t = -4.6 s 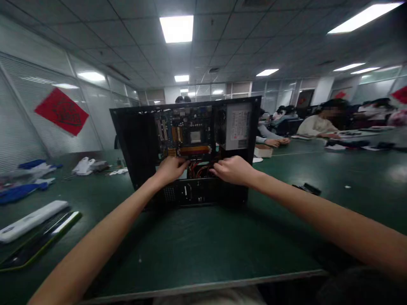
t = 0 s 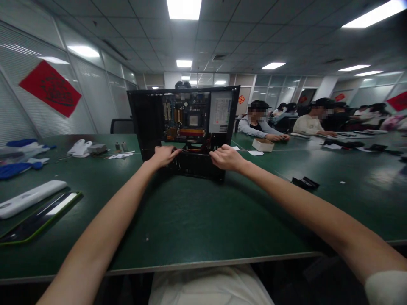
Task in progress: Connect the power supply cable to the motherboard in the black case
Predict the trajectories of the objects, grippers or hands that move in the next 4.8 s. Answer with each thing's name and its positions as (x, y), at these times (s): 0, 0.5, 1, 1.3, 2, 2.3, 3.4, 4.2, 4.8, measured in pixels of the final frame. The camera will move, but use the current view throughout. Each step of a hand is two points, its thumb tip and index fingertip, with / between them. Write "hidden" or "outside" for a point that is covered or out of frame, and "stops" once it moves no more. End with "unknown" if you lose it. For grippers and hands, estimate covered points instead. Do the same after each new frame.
black open computer case: (184, 133) (195, 130) (194, 131) (196, 133) (195, 134) (194, 133) (189, 132) stops
multicolored power supply cable with connector: (194, 147) (194, 147) (194, 147) (194, 147) (208, 150) (210, 146) (209, 149) stops
left hand: (179, 150)/(175, 152) (191, 152)/(181, 152) (185, 160)/(180, 161) (187, 159)/(181, 162) (194, 152)/(194, 152) (200, 148)/(196, 150) (201, 152)/(194, 154) stops
right hand: (211, 157)/(213, 158) (221, 151)/(224, 151) (223, 156)/(227, 157) (227, 163)/(234, 164) (226, 162)/(234, 164) (230, 167)/(233, 163) (306, 227)/(317, 237) (300, 210)/(318, 229) (315, 200)/(325, 224)

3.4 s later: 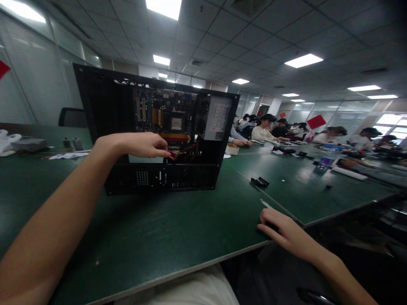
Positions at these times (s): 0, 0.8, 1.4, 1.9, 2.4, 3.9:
left hand: (173, 156)/(166, 158) (174, 157)/(168, 157) (173, 157)/(167, 157) (174, 158)/(168, 157) (168, 164)/(165, 161) (168, 159)/(179, 139)
right hand: (260, 222)/(267, 229) (256, 208)/(268, 222) (266, 198)/(273, 217) (242, 220)/(232, 204) (235, 185)/(224, 187) (166, 145)/(169, 152)

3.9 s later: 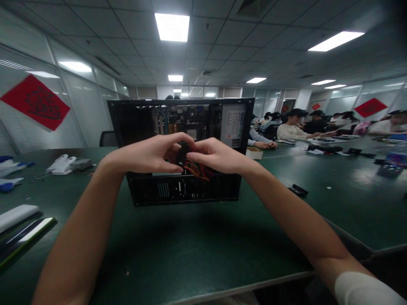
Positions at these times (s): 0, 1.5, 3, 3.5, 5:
multicolored power supply cable with connector: (190, 164) (196, 156) (191, 163) stops
left hand: (184, 172)/(195, 150) (185, 156)/(196, 138) (184, 161)/(188, 162) stops
right hand: (182, 158)/(186, 164) (187, 143)/(189, 153) (197, 161)/(199, 160) (198, 162)/(200, 161) (193, 159)/(193, 158)

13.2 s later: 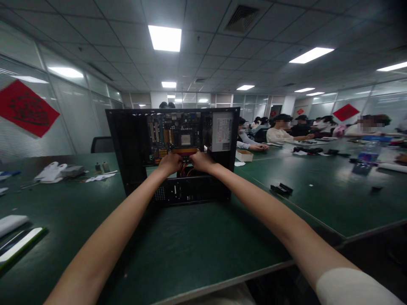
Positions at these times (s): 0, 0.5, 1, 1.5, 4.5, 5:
black open computer case: (176, 156) (176, 156) (176, 156) (176, 158) (155, 164) (167, 162)
left hand: (180, 162)/(182, 165) (180, 162)/(182, 165) (180, 162)/(182, 165) (178, 171)/(174, 179) unknown
right hand: (194, 162)/(192, 163) (194, 162)/(191, 163) (193, 162)/(191, 163) (203, 174)/(209, 175) (124, 222)/(132, 211) (181, 198)/(187, 191)

